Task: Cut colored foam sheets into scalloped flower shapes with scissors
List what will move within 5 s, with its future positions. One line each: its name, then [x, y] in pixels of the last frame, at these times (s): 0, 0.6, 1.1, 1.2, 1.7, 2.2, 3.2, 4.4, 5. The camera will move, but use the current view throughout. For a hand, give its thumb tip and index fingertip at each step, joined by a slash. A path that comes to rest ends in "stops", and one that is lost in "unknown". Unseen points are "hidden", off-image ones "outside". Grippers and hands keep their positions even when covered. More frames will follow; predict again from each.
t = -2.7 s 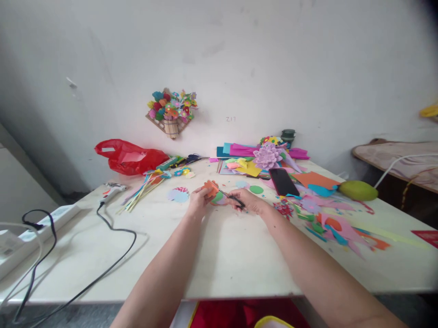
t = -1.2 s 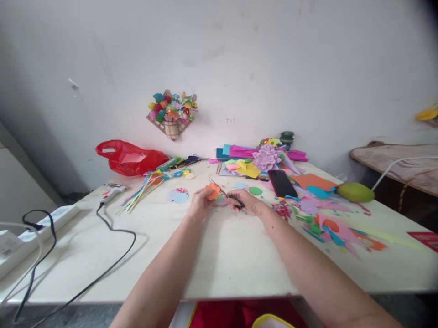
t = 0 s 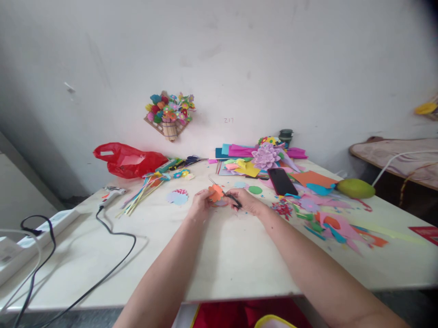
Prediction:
orange scalloped foam flower: [216, 193] [214, 193] [215, 195] [216, 196] [220, 198] [219, 198] [219, 195] [222, 200] [217, 193]
black-handled scissors: [227, 196] [227, 196] [230, 192] [231, 191] [233, 188] [230, 192] [234, 186] [234, 188] [232, 190]
left hand: [215, 191]/[212, 193] [213, 191]/[209, 194] [215, 193]/[210, 196] [217, 194]/[212, 196] [220, 197]/[216, 199] [220, 195]/[216, 197] [222, 193]/[221, 197] [227, 198]/[225, 200] [220, 191]/[216, 194]
right hand: [221, 202]/[226, 202] [221, 204]/[225, 202] [223, 199]/[226, 198] [224, 197]/[227, 196] [227, 196]/[227, 188] [225, 199]/[225, 190] [228, 193]/[229, 187] [229, 194]/[229, 186] [226, 194]/[228, 191]

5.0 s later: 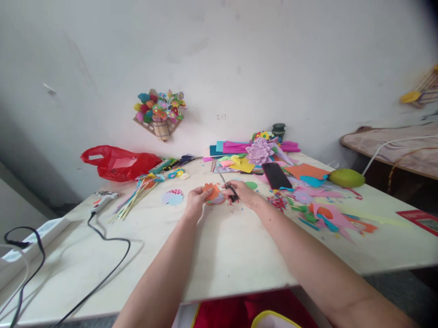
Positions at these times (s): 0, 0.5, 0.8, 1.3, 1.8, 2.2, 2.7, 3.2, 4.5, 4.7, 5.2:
right hand: [221, 192]/[223, 189] [220, 194]/[225, 201] [222, 197]/[226, 202] stops

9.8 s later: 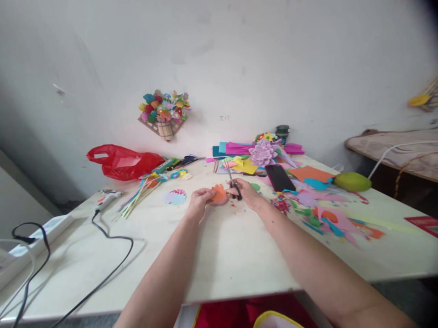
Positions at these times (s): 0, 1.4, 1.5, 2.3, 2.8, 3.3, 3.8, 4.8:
black-handled scissors: [233, 185] [230, 188] [230, 188] [230, 193] stops
right hand: [226, 190]/[228, 184] [226, 195]/[225, 190] [226, 196]/[226, 191] [225, 198]/[229, 201] [226, 198]/[231, 204] [228, 200]/[232, 203] stops

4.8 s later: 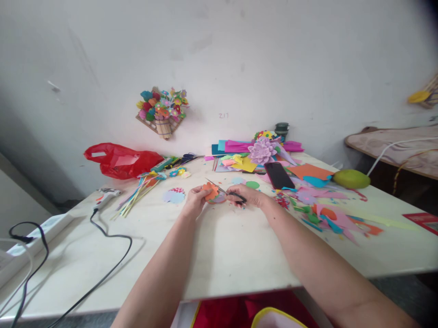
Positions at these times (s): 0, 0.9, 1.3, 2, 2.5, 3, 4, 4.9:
right hand: [227, 199]/[231, 202] [226, 198]/[231, 202] [226, 197]/[230, 202] [227, 198]/[228, 201] [227, 197]/[228, 201] [227, 199]/[230, 202] [225, 197]/[229, 201] [222, 191]/[224, 184]

